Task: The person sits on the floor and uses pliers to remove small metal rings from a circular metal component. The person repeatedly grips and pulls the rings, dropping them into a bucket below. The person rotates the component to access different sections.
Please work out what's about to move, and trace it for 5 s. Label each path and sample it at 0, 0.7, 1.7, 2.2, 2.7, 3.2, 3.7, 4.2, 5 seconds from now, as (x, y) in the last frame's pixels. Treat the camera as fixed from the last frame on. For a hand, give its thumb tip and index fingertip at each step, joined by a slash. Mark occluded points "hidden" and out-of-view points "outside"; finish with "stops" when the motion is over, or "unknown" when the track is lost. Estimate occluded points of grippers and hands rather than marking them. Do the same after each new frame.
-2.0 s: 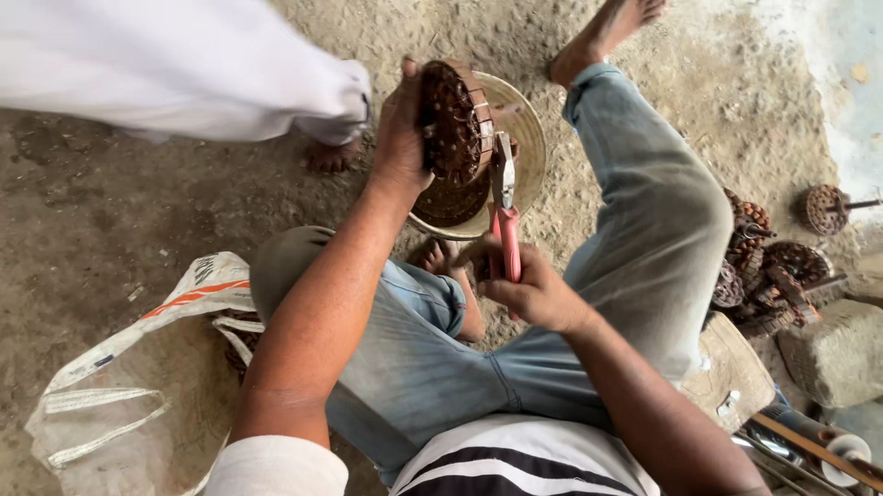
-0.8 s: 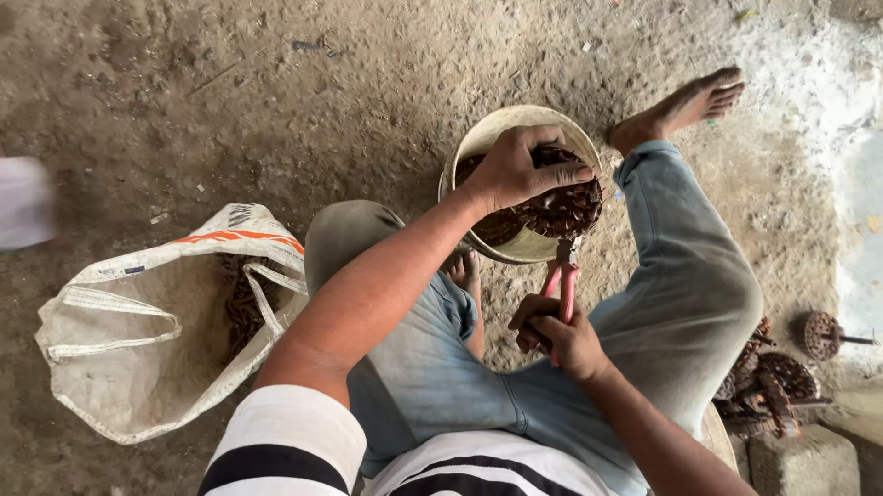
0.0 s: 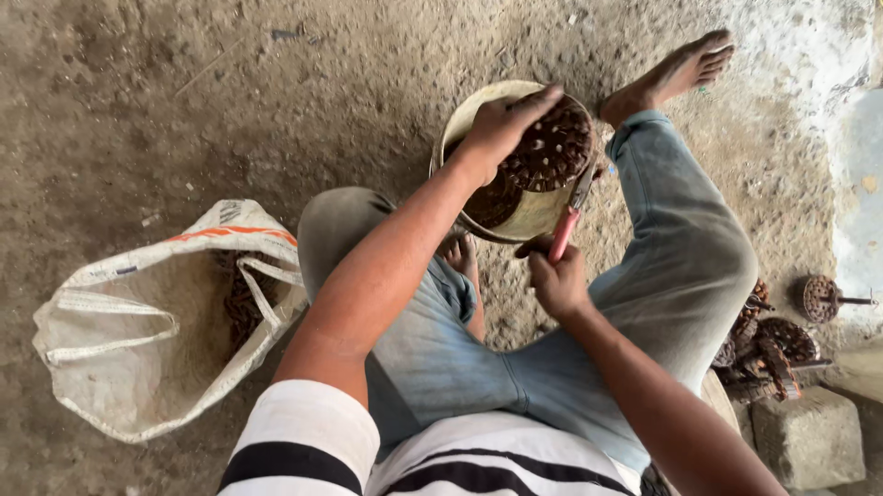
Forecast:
round motor stator with copper windings: (549, 145) (493, 145) (530, 188) (554, 189) (500, 185) (497, 183) (491, 136) (504, 151) (497, 157)
red-handled pliers: (571, 214) (524, 245) (530, 268) (532, 240) (552, 218) (536, 223) (525, 228) (555, 234) (564, 235)
left hand: (553, 103)/(546, 129) (477, 72)/(512, 84) (547, 112)/(533, 131) (573, 114)/(560, 130) (544, 115)/(519, 135) (541, 108)/(504, 132) (479, 65)/(456, 83) (502, 74)/(517, 114) (512, 78)/(518, 138)
right hand: (536, 259)/(521, 257) (499, 298)/(506, 283) (509, 295)/(516, 292) (537, 272)/(556, 253) (564, 276)/(537, 232) (558, 280)/(523, 229) (537, 303)/(511, 251) (561, 272)/(555, 229) (576, 278)/(569, 240)

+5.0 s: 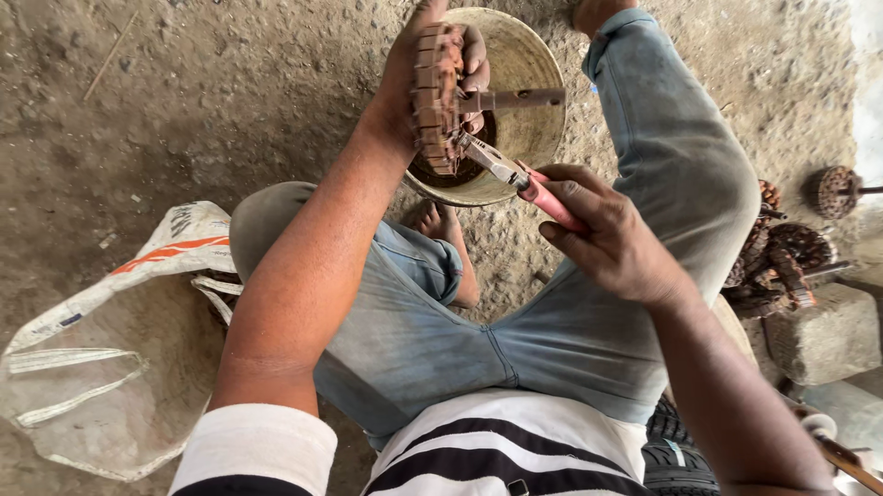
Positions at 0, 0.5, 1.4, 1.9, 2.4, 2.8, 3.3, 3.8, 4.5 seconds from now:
round motor stator with copper windings: (439, 99) (430, 102) (478, 125) (481, 103) (453, 71) (465, 63) hidden hidden (470, 80)
red-handled pliers: (526, 183) (518, 182) (541, 197) (509, 207) (474, 209) (500, 192) (514, 181) (528, 171) (511, 179)
left hand: outside/(461, 70) outside/(459, 68) (475, 39)/(473, 68) (451, 37)/(452, 53) (406, 0)/(409, 15) (416, 3)/outside unknown
right hand: (545, 231)/(531, 187) (540, 225)/(532, 180) (560, 206)/(563, 193) (510, 250)/(516, 241) (478, 289)/(469, 271) (498, 273)/(485, 255) (505, 212)/(518, 213) (516, 214)/(531, 206) (502, 240)/(487, 198)

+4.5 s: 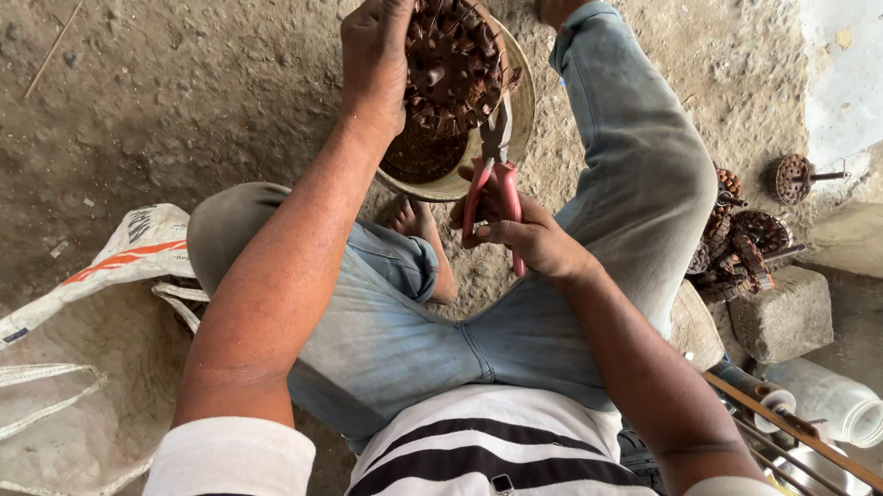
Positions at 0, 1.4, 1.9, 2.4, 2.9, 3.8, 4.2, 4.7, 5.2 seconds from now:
round motor stator with copper windings: (450, 66) (427, 46) (424, 39) (444, 72) (434, 66) (462, 95) (463, 90) (451, 91) (463, 71)
red-handled pliers: (494, 168) (498, 165) (486, 137) (457, 193) (498, 157) (542, 153) (542, 149) (519, 185) (497, 201)
left hand: outside/(391, 48) outside/(355, 7) outside (427, 13)/(465, 24) outside/(464, 20) (472, 24)/(492, 56) (470, 19)/(486, 58) (470, 4)/(423, 45) outside/(412, 23)
right hand: (487, 230)/(470, 188) (525, 225)/(481, 183) (504, 214)/(477, 140) (487, 260)/(459, 206) (508, 216)/(499, 166) (557, 199)/(554, 177) (561, 192)/(578, 177) (526, 200)/(537, 192) (498, 272)/(493, 256)

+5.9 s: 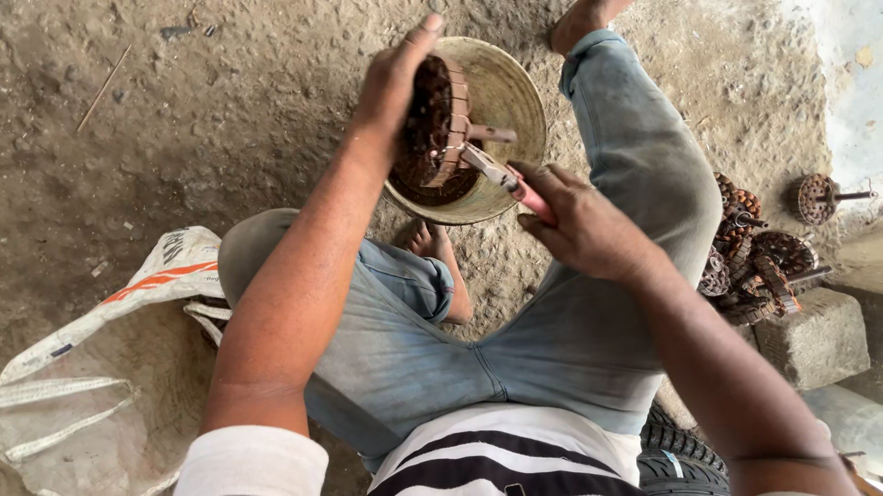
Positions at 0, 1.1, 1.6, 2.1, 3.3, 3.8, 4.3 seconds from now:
round motor stator with copper windings: (436, 121) (454, 129) hidden hidden (450, 93) (456, 100) (446, 115)
red-handled pliers: (512, 185) (517, 198) (502, 199) (481, 187) (504, 164) (513, 164) (508, 172)
left hand: (426, 22)/(440, 49) (475, 62)/(460, 67) unknown
right hand: (519, 220)/(512, 158) (527, 207)/(535, 189) (517, 243)/(507, 218) (462, 258)/(462, 229) (476, 216)/(484, 193) (493, 209)/(500, 190) (510, 216)/(509, 198)

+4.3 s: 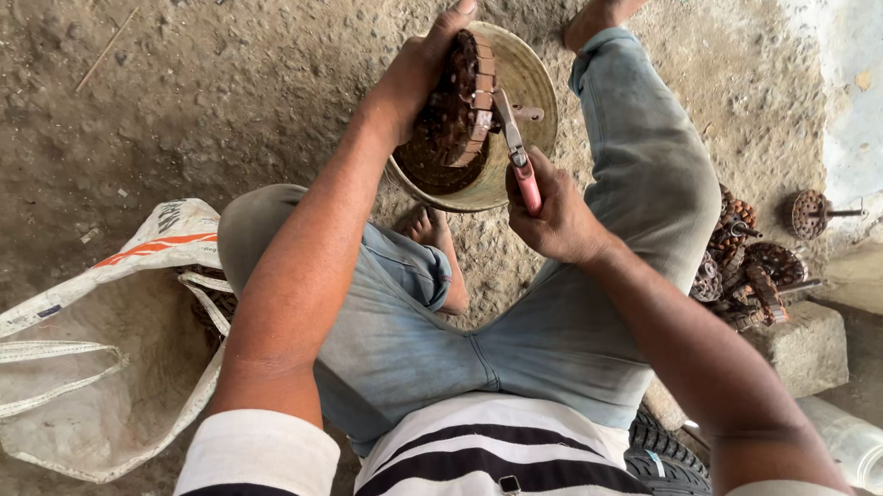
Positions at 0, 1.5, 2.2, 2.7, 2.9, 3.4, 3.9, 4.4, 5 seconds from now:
round motor stator with copper windings: (462, 99) (433, 89) (425, 72) (424, 78) (433, 81) (420, 80) (423, 74) (446, 75) (460, 56)
red-handled pliers: (520, 161) (523, 159) (484, 174) (451, 225) (481, 212) (489, 187) (491, 183) (492, 174) (518, 170)
left hand: (461, 13)/(478, 70) outside/(394, 36) outside outside/(387, 13) outside/(388, 9) outside/(379, 33) outside/(384, 29) outside/(391, 38) (449, 36)/(460, 19)
right hand: (519, 206)/(520, 187) (513, 208)/(509, 187) (485, 213)/(491, 188) (472, 241)/(474, 213) (477, 233)/(492, 224) (495, 234)/(478, 218) (498, 226)/(484, 212) (484, 215)/(487, 216) (523, 215)/(503, 200)

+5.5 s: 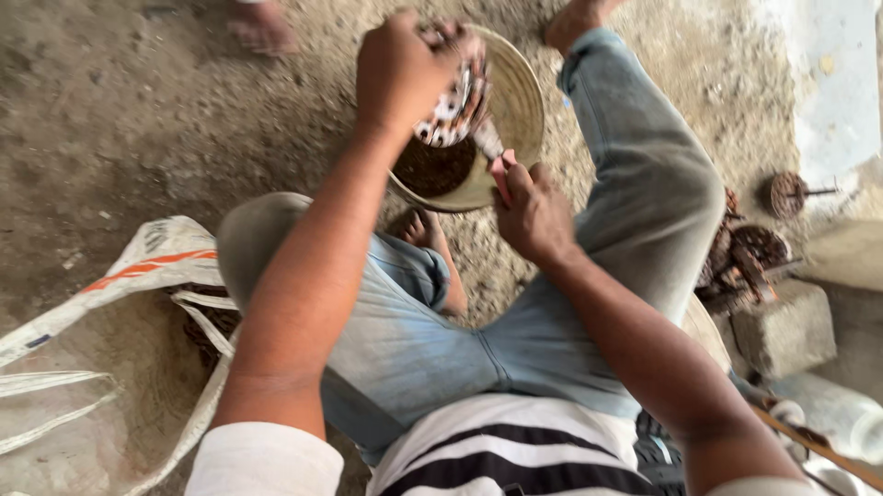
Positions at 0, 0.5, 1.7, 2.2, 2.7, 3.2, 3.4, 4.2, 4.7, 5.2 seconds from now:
round motor stator with copper windings: (450, 88) (430, 48) (461, 66) (459, 68) (461, 74) (458, 71) (469, 74) (448, 86) (452, 87) (447, 97)
red-handled pliers: (498, 160) (533, 147) (543, 146) (527, 162) (519, 166) (513, 167) (513, 161) (512, 172) (525, 154) (500, 201)
left hand: (482, 50)/(450, 42) outside/(406, 8) outside/(477, 16) (395, 3)/(463, 24) (409, 14)/(478, 25) (445, 27)/(439, 28) (493, 46)/(457, 39) outside/(427, 49) (403, 19)/(422, 70) (399, 9)/(428, 62)
right hand: (497, 186)/(503, 168) (524, 200)/(513, 169) (559, 189)/(543, 136) (523, 214)/(511, 172) (513, 227)/(516, 194) (495, 196)/(512, 198) (509, 187)/(520, 182) (492, 214)/(496, 205) (509, 192)/(534, 136) (492, 245)/(481, 237)

